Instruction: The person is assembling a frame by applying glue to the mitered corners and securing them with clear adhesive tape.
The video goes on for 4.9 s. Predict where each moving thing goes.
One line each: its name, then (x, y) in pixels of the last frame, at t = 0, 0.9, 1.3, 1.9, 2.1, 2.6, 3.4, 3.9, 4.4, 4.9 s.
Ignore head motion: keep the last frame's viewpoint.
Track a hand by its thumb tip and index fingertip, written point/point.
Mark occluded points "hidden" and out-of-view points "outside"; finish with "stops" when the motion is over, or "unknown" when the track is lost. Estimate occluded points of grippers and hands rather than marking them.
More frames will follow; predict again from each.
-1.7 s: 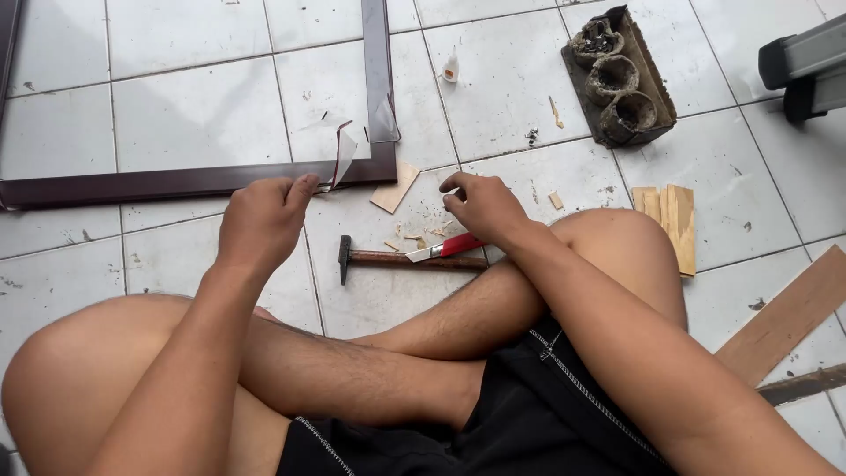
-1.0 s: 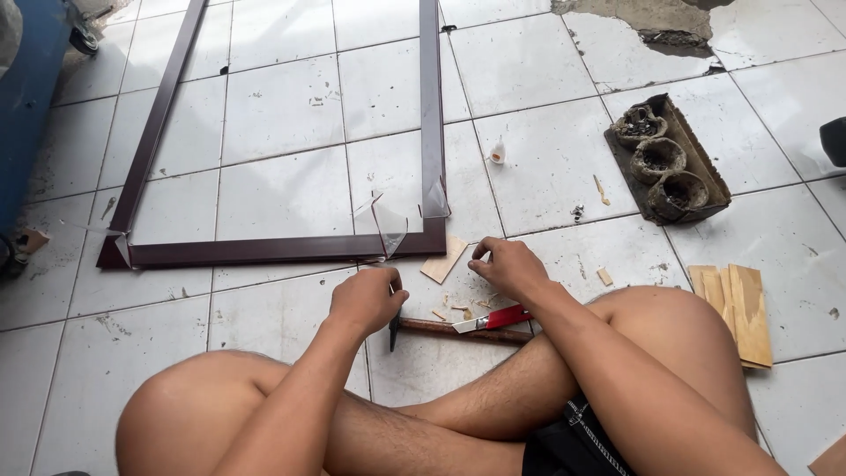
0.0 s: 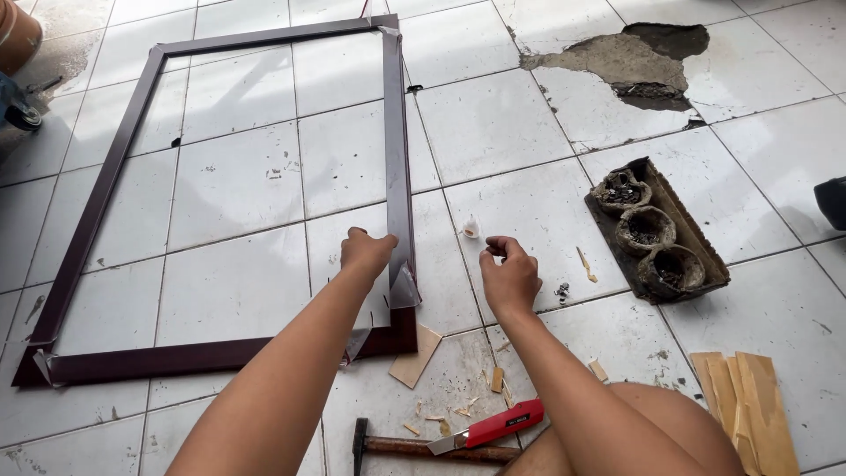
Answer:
dark maroon rectangular frame: (245, 192) (245, 192) (245, 192) (245, 192) (245, 192) (253, 182) (254, 89) outside outside (91, 28)
small white glue bottle: (471, 229) (471, 229) (471, 229) (471, 229) (471, 229) (505, 225) (552, 79) hidden hidden outside
left hand: (395, 241)/(365, 238) (271, 344)/(253, 346) (268, 327)/(241, 347) (356, 297)/(337, 275) (408, 266)/(373, 258) (433, 244)/(392, 236) outside outside outside outside
right hand: (487, 255)/(492, 244) (453, 279)/(454, 266) (445, 267)/(454, 253) (434, 265)/(461, 252) (453, 236)/(503, 209) (486, 218)/(487, 220) (530, 60)/(524, 64) unknown

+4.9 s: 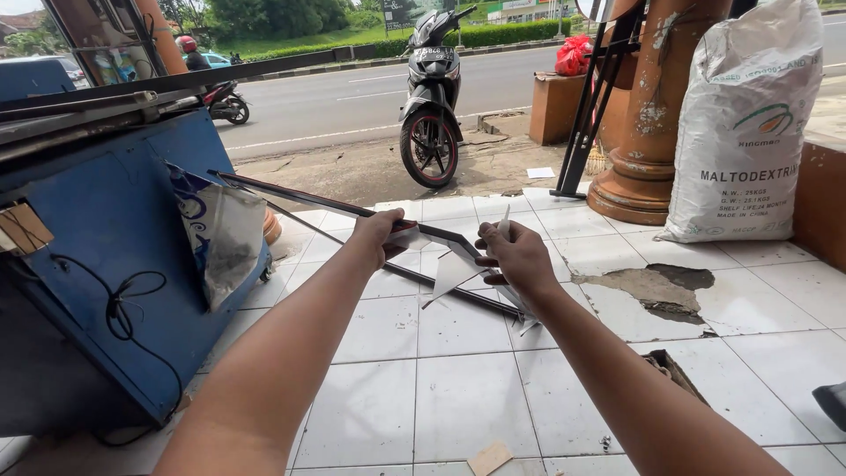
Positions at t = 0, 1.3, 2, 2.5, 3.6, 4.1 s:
dark maroon rectangular frame: (383, 251) (431, 279) (430, 316) (437, 322) stops
small white glue bottle: (504, 229) (521, 343) (499, 440) (496, 462) (490, 457) (490, 458)
left hand: (405, 211)/(390, 220) (441, 313)/(417, 309) (437, 403)/(419, 406) (440, 414)/(422, 421) stops
right hand: (482, 225)/(480, 236) (504, 342)/(507, 348) (490, 447)/(494, 447) (491, 468)/(498, 472) (485, 462)/(492, 465) (486, 464)/(492, 469)

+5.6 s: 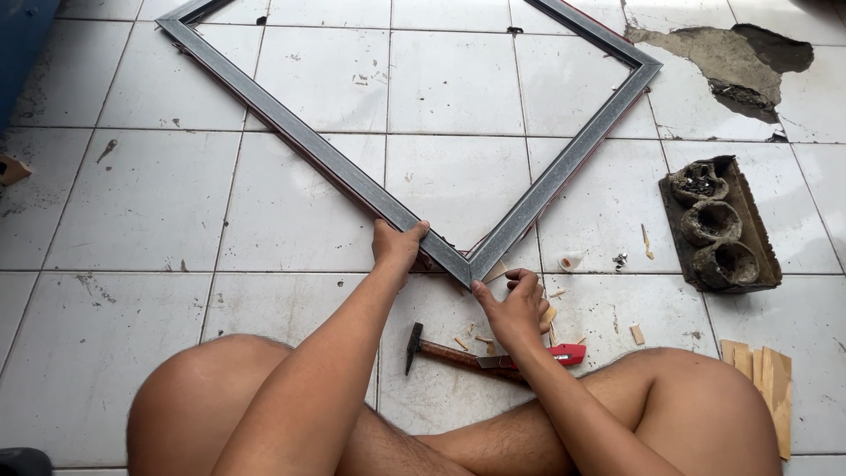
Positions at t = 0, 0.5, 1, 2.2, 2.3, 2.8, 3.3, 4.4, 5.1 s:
dark maroon rectangular frame: (420, 82) (419, 78) (414, 70) outside outside outside outside (471, 75) (419, 75)
left hand: (424, 224)/(395, 226) (422, 223)/(396, 225) (423, 210)/(396, 210) unknown
right hand: (475, 282)/(512, 279) (465, 275)/(512, 274) (521, 204)/(520, 214) unknown

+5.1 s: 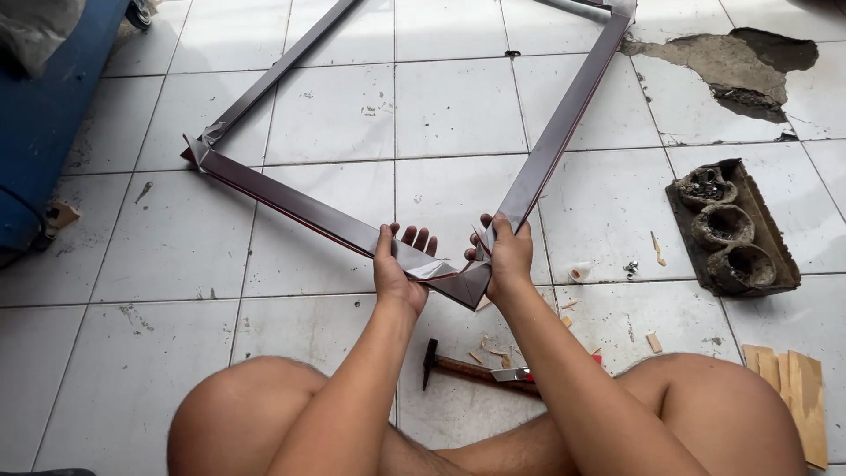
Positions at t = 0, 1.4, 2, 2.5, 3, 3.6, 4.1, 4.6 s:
dark maroon rectangular frame: (416, 112) (410, 111) (408, 112) (421, 110) (436, 86) (402, 105) (418, 113) (391, 115)
left hand: (385, 224)/(395, 228) (375, 231)/(376, 242) (375, 231)/(379, 242) (371, 232)/(377, 241) (320, 247)/(347, 222) (363, 243)/(385, 247) (285, 246)/(305, 256) (392, 204)/(381, 203)
right hand: (496, 218)/(500, 216) (482, 222)/(494, 220) (479, 223)/(488, 222) (519, 184)/(519, 180) (526, 163)/(529, 157) (447, 183)/(465, 181) (530, 160)/(538, 166) (535, 183)/(534, 195)

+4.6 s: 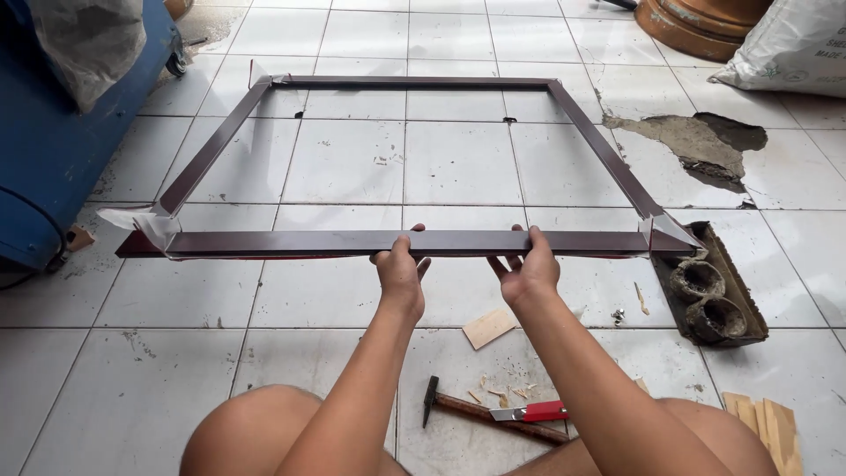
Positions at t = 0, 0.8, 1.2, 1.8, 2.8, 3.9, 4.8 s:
dark maroon rectangular frame: (410, 165) (401, 151) (405, 163) (457, 150) (420, 156) (394, 146) (394, 153)
left hand: (406, 242)/(394, 241) (450, 231)/(420, 234) (448, 248)/(422, 246) (411, 259)/(417, 245) (344, 267)/(340, 269) (466, 294)/(473, 269) (500, 311)/(490, 288)
right hand: (533, 230)/(531, 241) (505, 314)/(509, 294) (569, 225)/(561, 222) (529, 224)/(528, 222) (494, 248)/(502, 251) (526, 306)/(529, 292) (508, 268)/(506, 271)

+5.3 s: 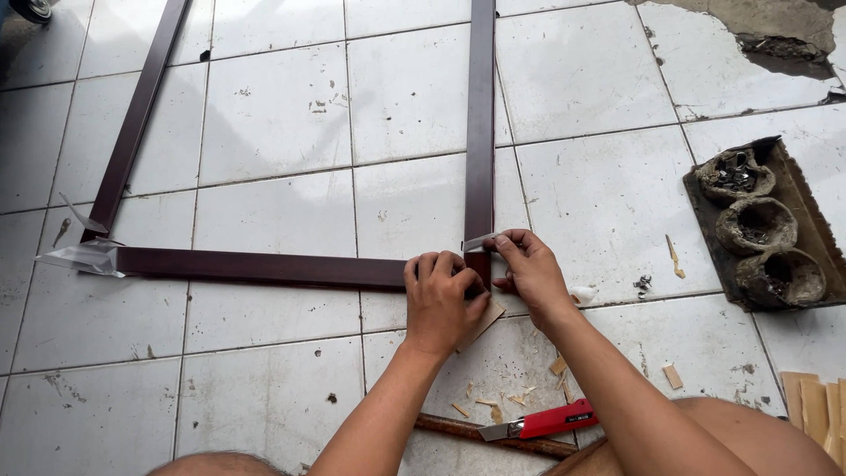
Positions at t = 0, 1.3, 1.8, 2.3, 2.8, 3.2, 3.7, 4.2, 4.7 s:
dark maroon rectangular frame: (304, 106) (307, 109) (300, 113) (293, 113) (291, 117) (287, 122) (280, 140) stops
small rectangular plywood piece: (484, 319) (484, 319) (484, 319) (484, 319) (484, 319) (463, 334) (474, 332) (446, 263) (446, 263)
left hand: (485, 294)/(475, 288) (472, 281)/(466, 281) (442, 269)/(441, 247) (456, 293)/(454, 267) (463, 298)/(459, 263) (456, 317)/(452, 278) (457, 333)/(484, 277) (455, 342)/(477, 277) (448, 329)/(431, 302)
right hand: (498, 238)/(495, 239) (514, 234)/(503, 236) (499, 296)/(509, 307) (482, 283)/(488, 297) (495, 285)/(500, 293) (498, 302)/(493, 313) (488, 336)/(493, 305) (496, 327)/(498, 321) (474, 297)/(480, 319)

